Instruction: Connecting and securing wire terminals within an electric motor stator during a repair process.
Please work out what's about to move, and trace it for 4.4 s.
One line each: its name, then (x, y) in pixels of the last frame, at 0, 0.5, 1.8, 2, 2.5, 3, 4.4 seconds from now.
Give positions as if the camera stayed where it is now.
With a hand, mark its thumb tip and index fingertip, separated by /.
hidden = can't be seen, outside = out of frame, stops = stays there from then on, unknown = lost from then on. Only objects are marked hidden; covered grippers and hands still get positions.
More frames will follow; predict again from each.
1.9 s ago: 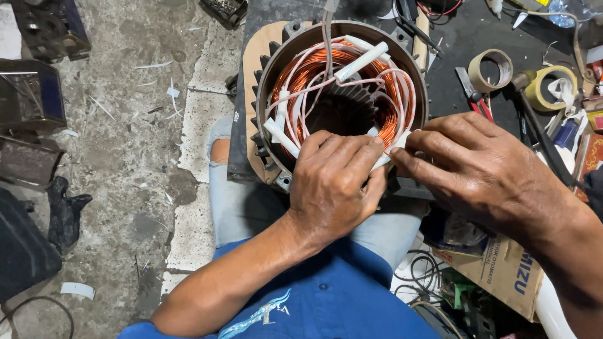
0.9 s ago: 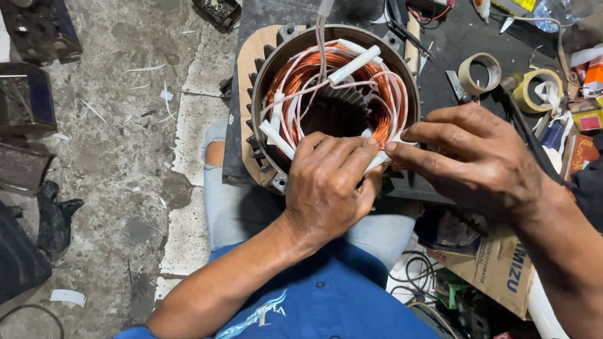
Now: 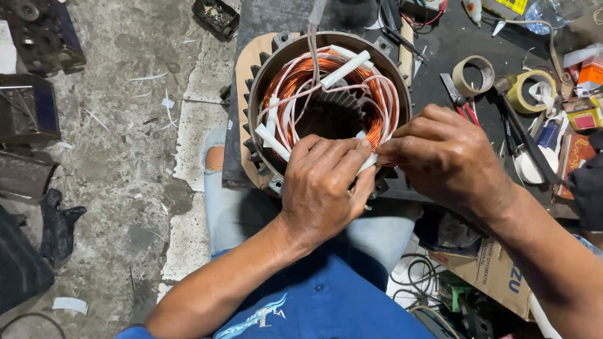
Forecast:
right hand: (390, 158)/(384, 151) (388, 153)/(389, 143) (405, 164)/(376, 159) (418, 155)/(384, 152) (398, 158)/(415, 174) (397, 161)/(394, 149) (529, 177)/(516, 176)

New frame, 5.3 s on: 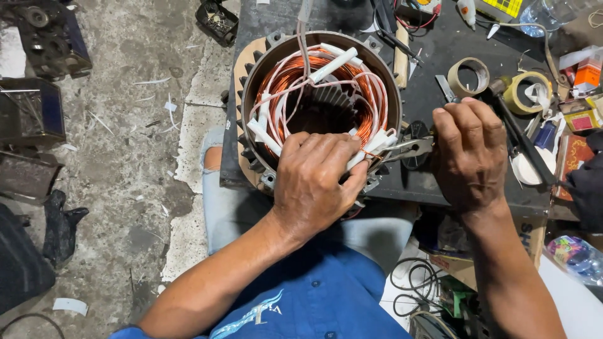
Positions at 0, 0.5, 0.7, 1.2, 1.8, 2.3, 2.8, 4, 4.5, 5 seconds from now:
electric motor stator with copper windings: (320, 114) (321, 112) (316, 112) (316, 110) (312, 102) (313, 108) (307, 110) (313, 104) (312, 103) (318, 113)
long-nose pliers with yellow-black handles: (424, 146) (413, 144) (406, 156) (388, 184) (386, 117) (326, 116) (388, 154) (380, 105) (384, 129) (385, 182)
left hand: (360, 157)/(358, 144) (359, 158)/(358, 144) (360, 161)/(350, 121) (355, 155)/(344, 141) (353, 157)/(341, 125) (353, 156)/(339, 126) (347, 155)/(338, 127) (351, 160)/(343, 125) (351, 155)/(343, 124) (358, 167)/(349, 134)
right hand: (438, 117)/(437, 107) (410, 121)/(425, 122) (431, 131)/(433, 133) (404, 208)/(408, 217) (453, 104)/(448, 94) (461, 120)/(451, 95) (438, 203)/(445, 200) (431, 112)/(422, 104) (429, 139)/(433, 141) (392, 224)/(390, 234)

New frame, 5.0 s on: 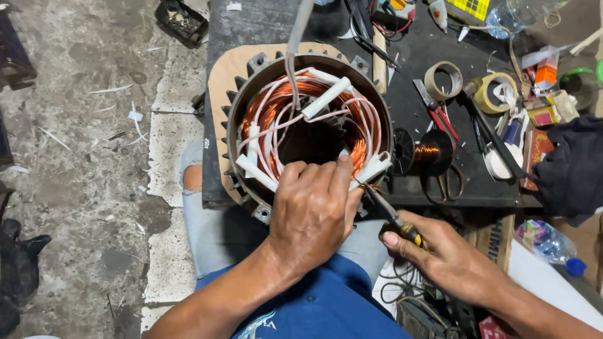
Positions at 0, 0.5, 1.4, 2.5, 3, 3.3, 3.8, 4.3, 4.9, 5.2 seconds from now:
electric motor stator with copper windings: (308, 135) (303, 137) (305, 135) (305, 133) (299, 138) (294, 134) (292, 133) (289, 127) (287, 130) (292, 132)
long-nose pliers with yellow-black handles: (394, 218) (408, 194) (383, 176) stops
small mallet with yellow tip: (487, 126) (487, 126) (477, 112) (448, 129) (371, 160) (343, 106) (322, 125) (369, 127) (384, 135) (335, 126)
left hand: (354, 188)/(343, 156) (349, 184)/(340, 159) (354, 183)/(340, 152) (349, 189)/(329, 159) (345, 194)/(324, 166) (345, 192)/(319, 175) (338, 183)/(314, 184) (336, 180)/(313, 164) (320, 179)/(311, 160) (337, 188)/(312, 176)
right hand: (389, 238)/(386, 246) (387, 208)/(393, 200) (475, 135)/(481, 126) (510, 214)/(501, 157) (476, 226)/(429, 171) (457, 191)/(428, 148) (451, 210)/(400, 159) (482, 186)/(455, 162) (455, 230)/(440, 174) (453, 216)/(411, 157)

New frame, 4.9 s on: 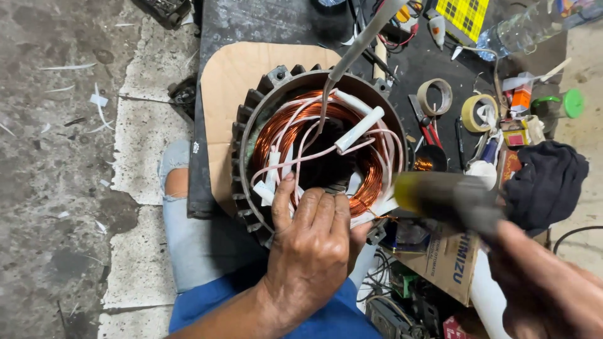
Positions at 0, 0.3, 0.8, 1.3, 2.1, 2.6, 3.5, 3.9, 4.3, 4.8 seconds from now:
electric motor stator with copper windings: (319, 155) (323, 157) (328, 153) (334, 161) (340, 169) (346, 165) (339, 175) (342, 173) (343, 168) (344, 162)
long-nose pliers with yellow-black handles: (407, 211) (407, 211) (407, 211) (407, 211) (407, 211) (407, 211) (396, 211) (438, 246) (507, 259) (486, 227)
small mallet with yellow tip: (471, 209) (420, 195) (477, 208) (394, 217) (431, 127) stops
left hand: (351, 215)/(343, 192) (367, 225)/(341, 208) (369, 226)/(350, 202) (357, 222)/(350, 201) (371, 228)/(362, 200) (372, 225)/(367, 206) (366, 233)/(359, 209) (371, 232)/(365, 216) (373, 227)/(370, 205) (372, 224)/(370, 200)
right hand: (478, 279)/(474, 224) (479, 266)/(449, 204) (476, 266)/(446, 210) (450, 288)/(452, 232) (455, 159)/(456, 147) (470, 176)/(475, 163) (377, 211)/(382, 199) (419, 242)/(412, 225) (459, 190)/(463, 180) (452, 150)/(455, 158)

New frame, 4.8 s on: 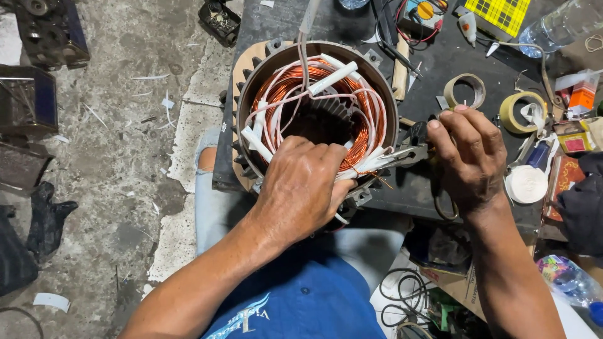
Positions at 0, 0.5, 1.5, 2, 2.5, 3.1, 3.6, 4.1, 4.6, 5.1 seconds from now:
electric motor stator with copper windings: (316, 121) (316, 120) (314, 125) (306, 126) (309, 125) (304, 129) (306, 120) (309, 123) (308, 130) (311, 128)
long-nose pliers with yellow-black handles: (420, 153) (413, 157) (386, 201) (377, 204) (319, 164) (352, 200) (376, 164) (379, 170) (351, 226) (356, 168)
left hand: (346, 182)/(340, 155) (346, 183)/(339, 157) (342, 177)/(333, 164) (341, 184)/(330, 173) (344, 184)/(331, 172) (337, 183)/(332, 168) (340, 178)/(333, 160) (337, 176)/(333, 167) stops
right hand: (439, 122)/(432, 122) (432, 128)/(422, 128) (422, 222)/(410, 204) (476, 255)/(452, 202) (464, 196)/(420, 143) (391, 251)/(392, 254) (436, 170)/(424, 154) (417, 171)/(411, 161) (358, 251)/(351, 248) (463, 199)/(439, 161)

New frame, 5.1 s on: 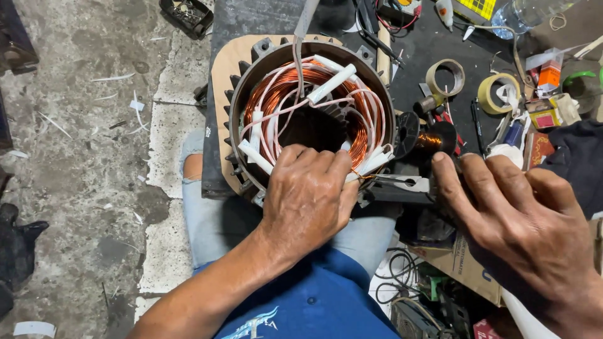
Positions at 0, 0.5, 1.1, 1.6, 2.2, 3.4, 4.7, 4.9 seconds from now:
electric motor stator with copper windings: (311, 121) (311, 126) (315, 124) (317, 123) (319, 124) (322, 134) (335, 141) (331, 138)
long-nose pliers with yellow-black handles: (420, 185) (409, 180) (414, 174) (418, 175) (451, 166) (427, 213) (428, 196) (428, 196)
small mallet with yellow tip: (435, 111) (435, 111) (435, 111) (435, 111) (435, 111) (435, 111) (456, 125) (459, 126)
left hand: (348, 177)/(342, 161) (349, 182)/(343, 163) (354, 182)/(346, 166) (355, 180)/(350, 160) (355, 180)/(351, 166) (353, 183)/(335, 184) (359, 193)/(342, 195) (357, 192)/(340, 194)
right hand: (472, 183)/(446, 147) (478, 173)/(436, 136) (471, 175)/(423, 130) (457, 183)/(446, 176) (411, 183)/(414, 157) (394, 207)/(397, 195) (466, 168)/(473, 160) (466, 173)/(474, 162)

